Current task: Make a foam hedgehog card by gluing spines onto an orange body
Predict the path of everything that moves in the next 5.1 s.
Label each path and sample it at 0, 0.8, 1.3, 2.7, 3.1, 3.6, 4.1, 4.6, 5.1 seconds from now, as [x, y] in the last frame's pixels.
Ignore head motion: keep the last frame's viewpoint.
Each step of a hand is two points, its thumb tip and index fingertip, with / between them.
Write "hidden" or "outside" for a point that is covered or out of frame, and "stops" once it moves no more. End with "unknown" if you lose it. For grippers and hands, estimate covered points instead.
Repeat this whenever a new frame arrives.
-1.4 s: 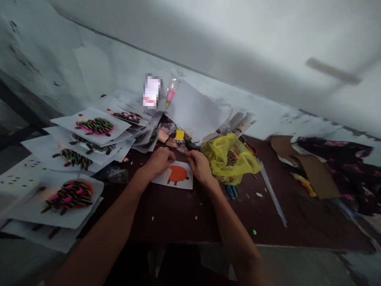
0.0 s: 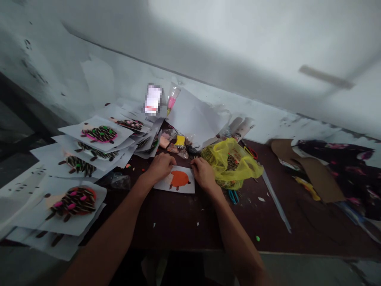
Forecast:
dark striped seed spine: hidden hidden hidden hidden [196, 150] [192, 156] [191, 158] [187, 160] [187, 162]
right hand: [193, 165]/[189, 165] [188, 169]/[182, 168] [188, 166]/[183, 165] [192, 158]/[191, 159] [199, 153]/[194, 151] [194, 159]/[189, 156] [192, 160]/[189, 156] [190, 162]/[185, 161] [190, 164]/[185, 163]

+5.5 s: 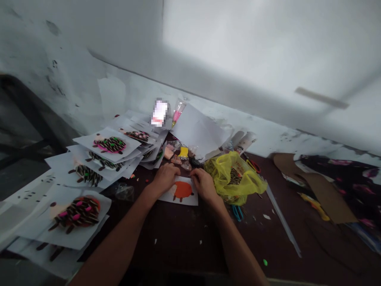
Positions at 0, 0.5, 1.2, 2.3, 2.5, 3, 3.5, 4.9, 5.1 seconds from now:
dark striped seed spine: [189, 175] [188, 176] [179, 179] [177, 179] [177, 178] hidden hidden [176, 181] [176, 181]
left hand: [173, 173]/[179, 175] [172, 173]/[175, 176] [173, 173]/[177, 174] [172, 176]/[176, 177] [172, 176]/[175, 177] [173, 177]/[176, 179] [168, 179]/[176, 179] stops
right hand: [193, 176]/[188, 176] [192, 178]/[187, 178] [183, 179]/[178, 181] [181, 180]/[175, 181] [181, 180]/[176, 181] [182, 181]/[176, 182] [182, 180]/[175, 182] [192, 175]/[186, 173] [204, 171]/[200, 171]

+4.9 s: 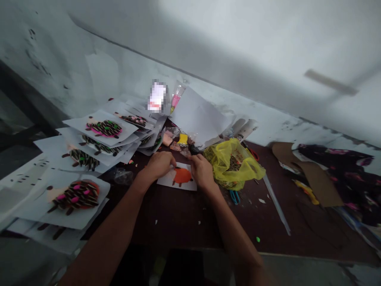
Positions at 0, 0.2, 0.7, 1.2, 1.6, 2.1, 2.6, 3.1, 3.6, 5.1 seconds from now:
dark striped seed spine: hidden hidden [202, 157] [193, 158] [178, 168] [178, 168] [177, 167] [177, 167] hidden hidden
right hand: [192, 162]/[186, 160] [204, 158]/[200, 158] [203, 158]/[201, 157] [195, 160]/[189, 158] [183, 169]/[179, 169] [182, 167]/[177, 168] [181, 168]/[177, 168] [181, 168]/[176, 168] [181, 169]/[177, 170] [185, 165]/[181, 165]

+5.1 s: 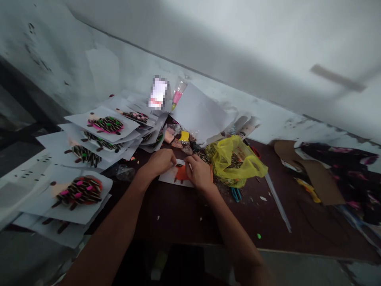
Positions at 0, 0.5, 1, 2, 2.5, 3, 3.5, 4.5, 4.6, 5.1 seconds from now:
dark striped seed spine: hidden hidden [205, 149] [180, 167] [180, 166] [180, 166] hidden hidden hidden hidden
right hand: [187, 162]/[183, 162] [203, 154]/[200, 153] [205, 152]/[203, 151] [184, 167]/[179, 167] [184, 167]/[179, 167] [184, 168]/[179, 168] [184, 167]/[181, 171] [176, 170]/[175, 162] stops

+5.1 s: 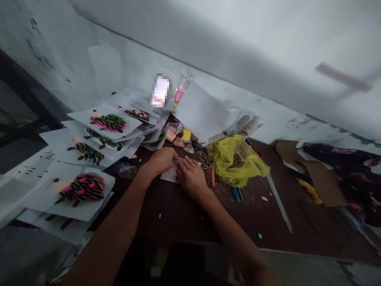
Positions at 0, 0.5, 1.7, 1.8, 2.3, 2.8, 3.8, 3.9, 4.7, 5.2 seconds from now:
dark striped seed spine: hidden hidden hidden hidden hidden [201, 151] [196, 156] [195, 157] [185, 167] [182, 168]
right hand: [177, 169]/[175, 162] [177, 170]/[175, 162] [201, 156]/[199, 157] [204, 153]/[201, 153] [204, 152]/[200, 151] [203, 151]/[201, 150] [199, 159]/[194, 157] [199, 160]/[192, 157] [187, 166]/[184, 169] [185, 167]/[182, 169]

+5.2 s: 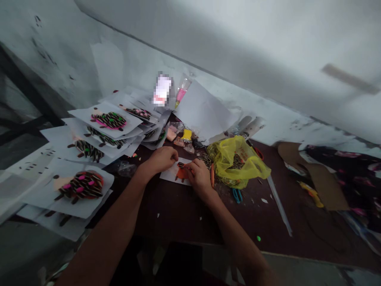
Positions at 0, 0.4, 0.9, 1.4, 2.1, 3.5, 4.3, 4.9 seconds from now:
dark striped seed spine: hidden hidden hidden hidden [204, 157] [186, 163] stops
right hand: [185, 167]/[182, 168] [185, 167]/[182, 169] [183, 168]/[183, 171] [196, 162]/[194, 164] [208, 160]/[204, 159] [192, 164]/[186, 164] stops

